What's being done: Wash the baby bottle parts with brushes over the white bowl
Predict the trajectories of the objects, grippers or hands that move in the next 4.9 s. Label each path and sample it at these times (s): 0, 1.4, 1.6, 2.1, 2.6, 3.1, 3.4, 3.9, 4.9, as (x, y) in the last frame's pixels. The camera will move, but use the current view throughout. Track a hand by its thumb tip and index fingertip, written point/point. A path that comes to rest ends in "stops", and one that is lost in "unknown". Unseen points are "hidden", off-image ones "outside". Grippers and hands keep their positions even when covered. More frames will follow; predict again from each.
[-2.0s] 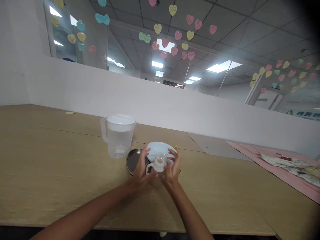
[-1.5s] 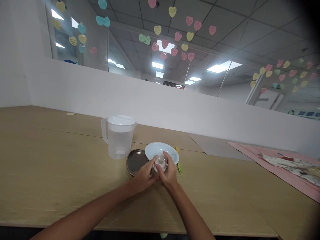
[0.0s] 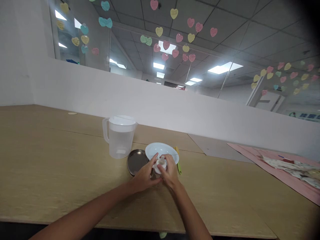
white bottle collar ring: (162, 164) (161, 163) (163, 160) (182, 149) (182, 150) (168, 156) (167, 157) (173, 154) (172, 155)
clear silicone nipple: (162, 159) (162, 158) (165, 156) (188, 151) (188, 151) hidden hidden hidden hidden
thin bottle straw with white weight: hidden hidden hidden (167, 157) (172, 153) hidden hidden hidden hidden
right hand: (159, 163)/(160, 160) (164, 169)/(160, 154) (163, 166)/(161, 155) (181, 154)/(182, 145) (180, 151)/(181, 150) (164, 158)/(165, 153) (166, 157)/(164, 157) (168, 156)/(173, 152) (171, 157)/(170, 155)

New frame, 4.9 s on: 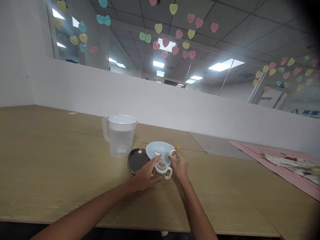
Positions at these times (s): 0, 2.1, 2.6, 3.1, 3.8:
white bottle collar ring: (173, 153) hidden hidden hidden (168, 160)
translucent lidded pitcher: (121, 136) (121, 136) (121, 136) (121, 136) (129, 132)
right hand: (171, 156)/(171, 154) (170, 157)/(171, 151) (169, 158)/(171, 150) (170, 157)/(171, 151) (178, 154)/(180, 152)

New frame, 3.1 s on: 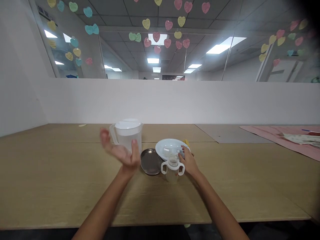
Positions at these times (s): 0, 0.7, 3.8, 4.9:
translucent lidded pitcher: (129, 137) (137, 135) (146, 141) (145, 142)
left hand: (138, 137)/(120, 126) (142, 145)/(125, 135) (146, 156)/(136, 141) (146, 155)/(136, 140)
right hand: (180, 154)/(181, 147) (188, 149)/(190, 146) (221, 129)/(269, 89) (199, 159)/(199, 159)

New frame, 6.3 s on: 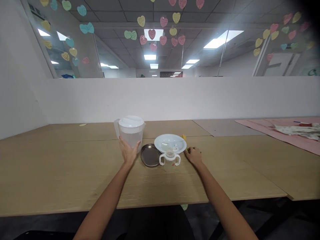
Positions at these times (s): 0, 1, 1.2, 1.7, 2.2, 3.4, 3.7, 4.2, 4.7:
clear silicone nipple: hidden hidden hidden (158, 142) (160, 143) (160, 140) (161, 141) (150, 137) hidden
yellow sponge brush with green handle: (186, 145) (187, 140) (188, 140) (191, 134) (177, 143) (181, 141) (178, 144) (181, 138) (176, 144)
left hand: (139, 142)/(119, 136) (169, 146)/(166, 150) (168, 148)/(165, 149) (163, 144)/(161, 141) (164, 142)/(164, 141) (164, 141)/(163, 139) (163, 141)/(163, 141) (147, 136)/(152, 141) (150, 146)/(149, 146)
right hand: (185, 150)/(188, 152) (194, 148)/(194, 148) (194, 148)/(194, 148) (198, 142)/(196, 147) (188, 143)/(190, 151) (194, 142)/(193, 149) (192, 143)/(192, 150) (193, 142)/(192, 145) (186, 142)/(185, 142)

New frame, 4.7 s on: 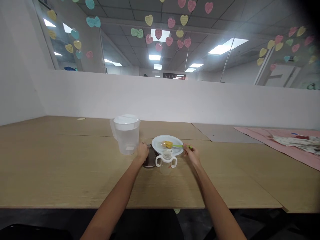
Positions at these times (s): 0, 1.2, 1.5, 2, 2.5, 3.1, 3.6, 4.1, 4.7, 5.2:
clear dome bottle cap: hidden (155, 144) (154, 143) (147, 142) (145, 145) (141, 149) stops
yellow sponge brush with green handle: (174, 146) (171, 146) (170, 145) (175, 139) (176, 141) (179, 147) (180, 145) (180, 144) (180, 146) (181, 147)
left hand: (147, 146)/(147, 146) (158, 142)/(156, 134) (155, 141)/(151, 133) (149, 144)/(151, 139) (149, 147)/(151, 139) (165, 152)/(165, 154) (164, 148)/(163, 143) (164, 146)/(163, 143) (150, 145)/(153, 148) (151, 148)/(152, 150)
right hand: (185, 145)/(183, 145) (184, 145)/(184, 145) (184, 146)/(183, 145) (190, 143)/(190, 143) (191, 143)/(191, 143) (196, 143)/(193, 144) (197, 142)/(195, 146) (198, 143)/(196, 145) (198, 143)/(196, 146) (201, 145)/(198, 147)

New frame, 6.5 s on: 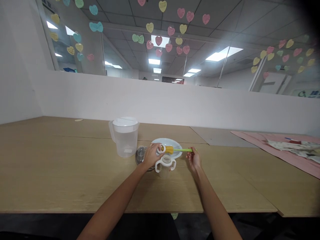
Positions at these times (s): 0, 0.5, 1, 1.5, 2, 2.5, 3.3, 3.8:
clear baby bottle with white handles: (166, 166) (166, 166) (166, 166) (166, 166) (173, 168) (172, 165) (150, 149) (150, 148)
white bottle collar ring: (161, 149) (154, 148) (151, 161) (151, 163) stops
yellow sponge brush with green handle: (176, 150) (186, 145) (183, 146) (183, 147) (182, 147) (179, 148) (173, 150) hidden
left hand: (162, 153)/(161, 150) (157, 150)/(156, 145) (155, 161)/(152, 161) (151, 161)/(151, 160) (172, 175)/(173, 160) (175, 170)/(172, 156) (153, 153)/(158, 147) (151, 152)/(158, 145)
right hand: (192, 145)/(190, 149) (198, 147)/(198, 150) stops

